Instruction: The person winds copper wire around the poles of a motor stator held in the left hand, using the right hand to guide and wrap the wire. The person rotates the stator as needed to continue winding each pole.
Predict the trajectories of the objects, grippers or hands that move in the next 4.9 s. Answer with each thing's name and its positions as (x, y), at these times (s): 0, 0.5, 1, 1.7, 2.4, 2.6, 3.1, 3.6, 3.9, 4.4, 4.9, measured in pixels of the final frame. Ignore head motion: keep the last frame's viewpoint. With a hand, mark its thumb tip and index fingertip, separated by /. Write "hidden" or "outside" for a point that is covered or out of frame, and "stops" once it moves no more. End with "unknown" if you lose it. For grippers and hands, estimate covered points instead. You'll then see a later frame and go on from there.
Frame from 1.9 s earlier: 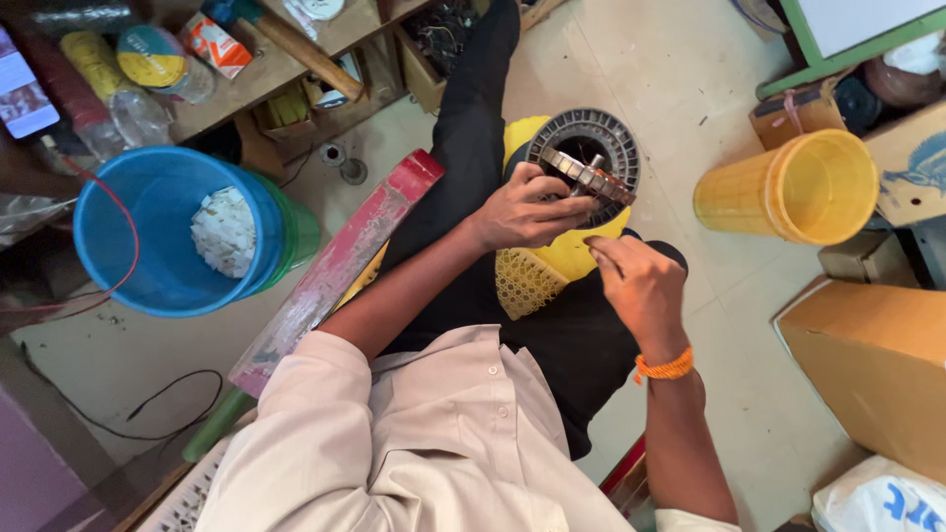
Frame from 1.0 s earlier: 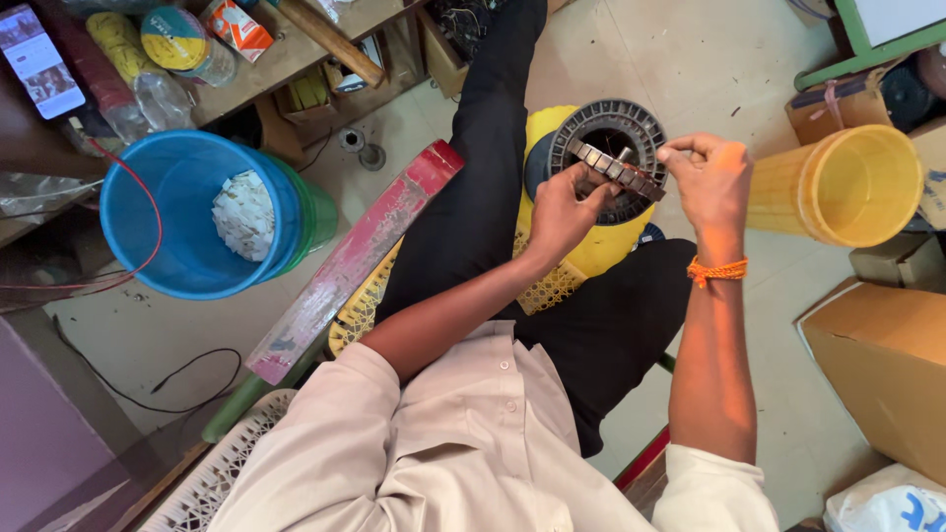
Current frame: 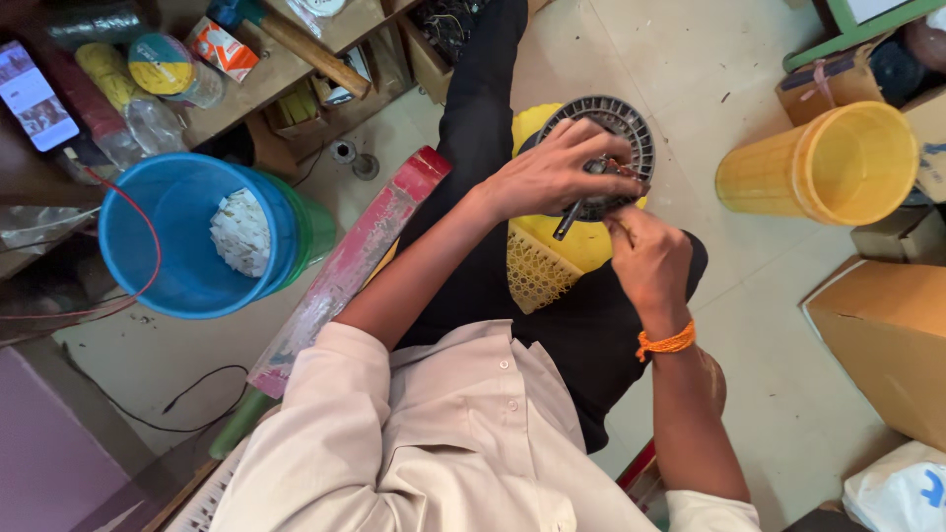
round metal motor stator with shaft: (606, 174) (596, 163) (600, 165) (607, 176) (601, 175) (597, 164) (588, 160) (593, 165) (592, 166) (596, 173) (606, 177)
thin copper wire: (609, 216) (618, 200) (626, 149) (662, 177) (599, 224) (618, 237) (616, 142) (640, 156) (645, 173) (643, 189) (606, 219)
left hand: (594, 196)/(638, 186) (591, 216)/(587, 208) (590, 183)/(589, 191) (612, 194)/(650, 140) (583, 212)/(603, 206) (587, 213)/(590, 208) (584, 185)/(576, 192) (593, 186)/(573, 180) (597, 192)/(591, 176) (590, 194)/(625, 136) (594, 186)/(639, 149)
right hand: (610, 216)/(611, 212) (629, 210)/(633, 205) (636, 144)/(639, 143) (679, 181)/(673, 177) (604, 228)/(603, 220) (623, 241)/(627, 238) (622, 133)/(627, 132) (646, 155)/(652, 155) (651, 173)/(656, 173) (655, 197)/(652, 190) (608, 225)/(609, 222)

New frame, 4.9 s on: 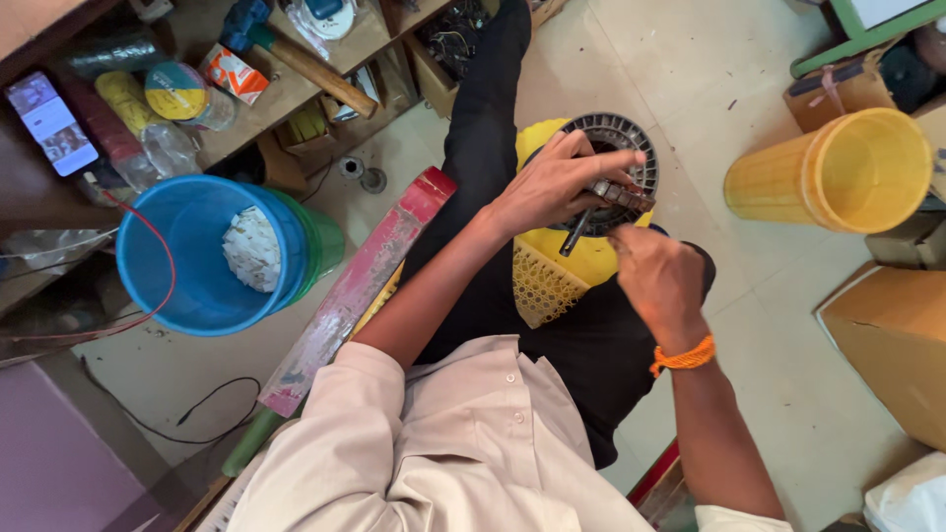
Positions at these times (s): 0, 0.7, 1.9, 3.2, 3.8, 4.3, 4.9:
round metal motor stator with shaft: (612, 191) (595, 174) (608, 188) (604, 174) (610, 176) (611, 177) (611, 187)
thin copper wire: (612, 232) (626, 185) (643, 208) (634, 237) (627, 159) (670, 179) (612, 222)
left hand: (600, 199)/(644, 164) (596, 219)/(588, 217) (612, 211)/(651, 148) (592, 221)/(597, 212) (593, 203)/(593, 204) (615, 214)/(620, 185) (608, 204)/(643, 185)
right hand: (615, 238)/(615, 235) (638, 190)/(641, 190) (649, 216)/(650, 205) (639, 238)/(644, 235) (636, 158)/(637, 160) (677, 175)/(678, 176) (613, 224)/(615, 218)

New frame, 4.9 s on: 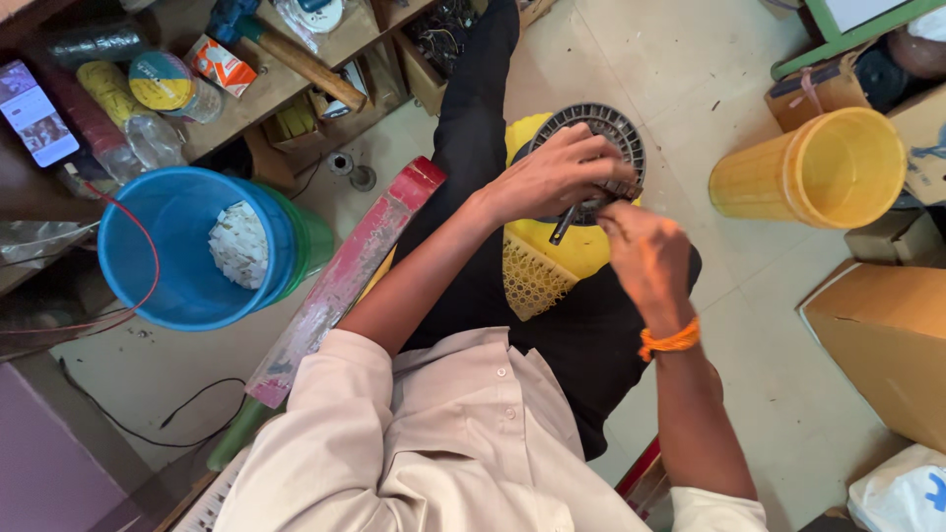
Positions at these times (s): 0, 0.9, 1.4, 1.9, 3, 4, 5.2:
round metal motor stator with shaft: (599, 180) (585, 165) (599, 168) (604, 179) (595, 170) (601, 170) (601, 180)
thin copper wire: (600, 216) (606, 164) (620, 152) (667, 180) (620, 242) (635, 161) (603, 216)
left hand: (596, 198)/(630, 178) (586, 202)/(591, 194) (588, 192)/(593, 191) (598, 201)/(628, 154) (587, 215)/(597, 208) (593, 178)/(590, 181) (587, 209)/(618, 201)
right hand: (602, 217)/(603, 212) (618, 161)/(621, 163) (628, 151)/(632, 150) (676, 182)/(677, 178) (622, 244)/(629, 238) (640, 158)/(644, 159) (600, 215)/(607, 222)

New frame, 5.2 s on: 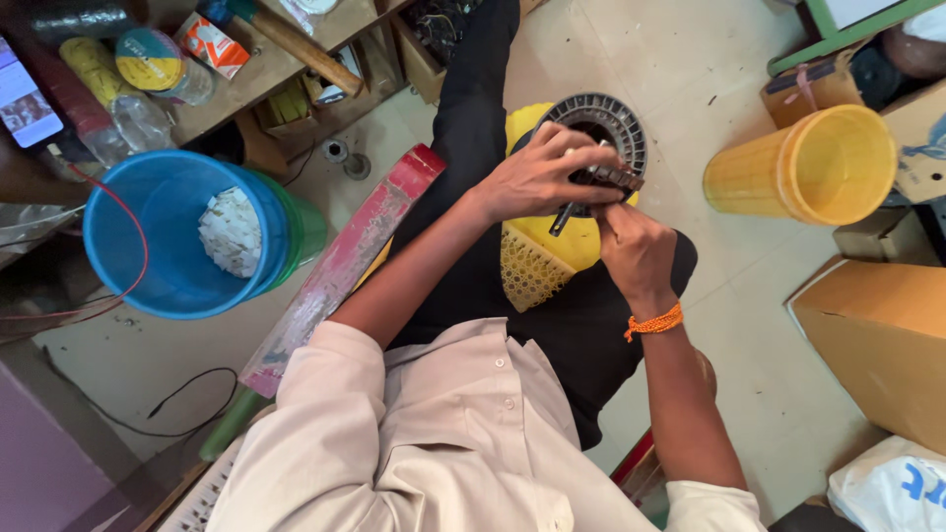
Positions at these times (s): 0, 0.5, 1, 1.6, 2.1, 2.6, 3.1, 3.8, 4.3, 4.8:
round metal motor stator with shaft: (600, 171) (591, 160) (586, 157) (594, 159) (600, 169) (596, 174) (588, 163) (579, 161) (592, 160) (598, 173)
thin copper wire: (600, 208) (608, 211) (604, 147) (621, 145) (666, 179) (591, 214) (611, 232) (598, 147) (639, 165) (639, 183)
left hand: (585, 201)/(616, 193) (578, 205)/(573, 195) (582, 184)/(576, 189) (588, 174)/(576, 172) (595, 190)/(640, 127) (588, 193)/(624, 187) (573, 207)/(588, 200) (572, 184)/(577, 189) (585, 180)/(579, 178) (599, 194)/(632, 130)
right hand: (597, 207)/(604, 215) (621, 216)/(625, 214) (613, 146)/(613, 148) (626, 145)/(629, 145) (679, 181)/(676, 181) (590, 218)/(591, 215) (612, 233)/(624, 229) (609, 145)/(615, 146) (645, 165)/(649, 165) (655, 192)/(647, 185)

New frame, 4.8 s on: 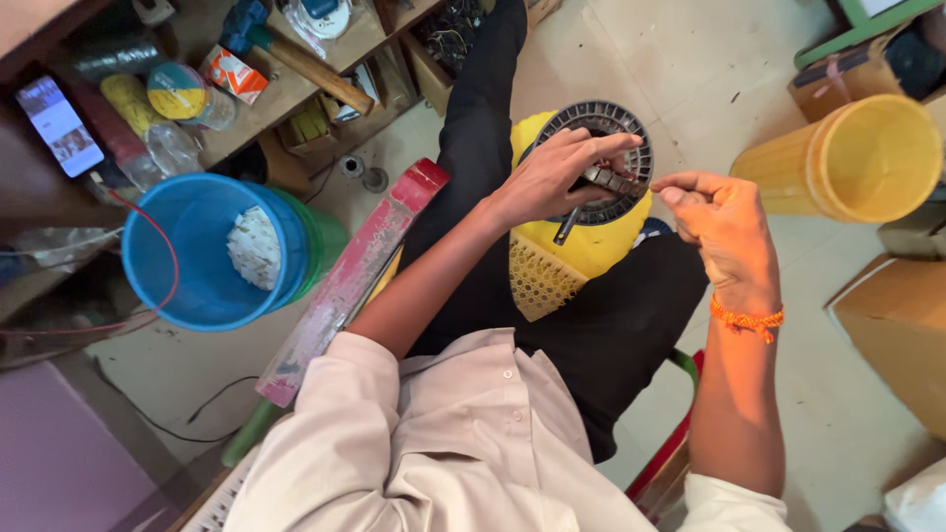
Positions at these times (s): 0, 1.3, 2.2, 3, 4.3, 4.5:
round metal motor stator with shaft: (606, 179) (590, 162) (610, 174) stops
thin copper wire: (650, 188) (612, 148) (664, 178) (598, 240) (672, 171) (649, 185)
left hand: (610, 200)/(639, 134) (583, 193)/(580, 193) (606, 190)/(644, 132) (592, 213)/(610, 206) (613, 195)/(644, 146) (610, 196)/(644, 126)
right hand: (667, 196)/(659, 189) (620, 145)/(622, 146) (676, 181)/(671, 179) (602, 240)/(605, 235) (680, 173)/(680, 174) (662, 193)/(657, 186)

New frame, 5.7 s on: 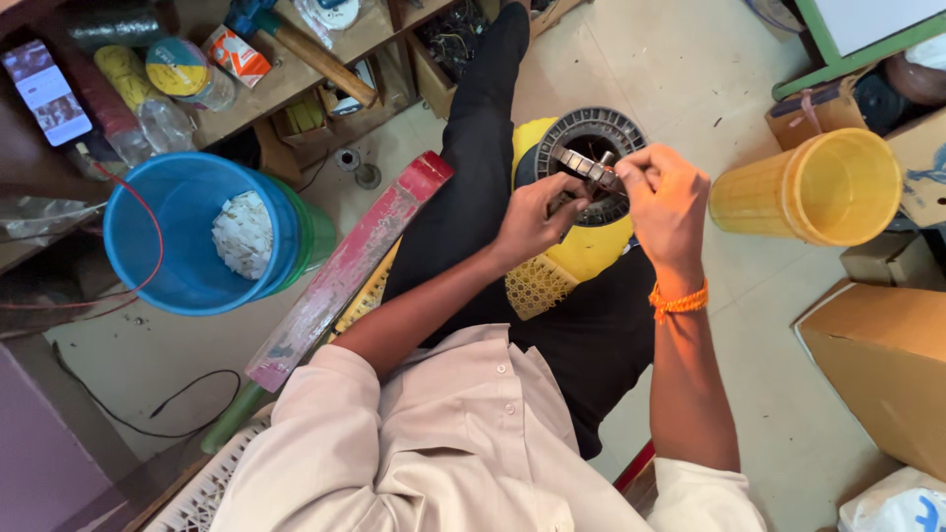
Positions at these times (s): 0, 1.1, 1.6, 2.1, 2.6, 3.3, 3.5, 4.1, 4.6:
round metal motor stator with shaft: (591, 170) (606, 183) (605, 182) (604, 183) (587, 170) (605, 173) (610, 183) stops
thin copper wire: (616, 168) (643, 201) (614, 209) (601, 236) (614, 178) (658, 167) (666, 179) (625, 213) (616, 220)
left hand: (584, 203)/(579, 196) (609, 202)/(648, 146) (615, 204)/(632, 172) (587, 205)/(613, 204) (588, 204)/(582, 207) (607, 194)/(595, 194) (613, 202)/(633, 162) (602, 203)/(627, 178) (604, 200)/(623, 175)
right hand: (625, 168)/(629, 172) (653, 207)/(650, 205) (620, 217)/(623, 211) (601, 239)/(604, 235) (623, 179)/(627, 181) (661, 164)/(665, 163) (669, 177)/(674, 177) (632, 216)/(633, 215) (628, 220)/(630, 215)

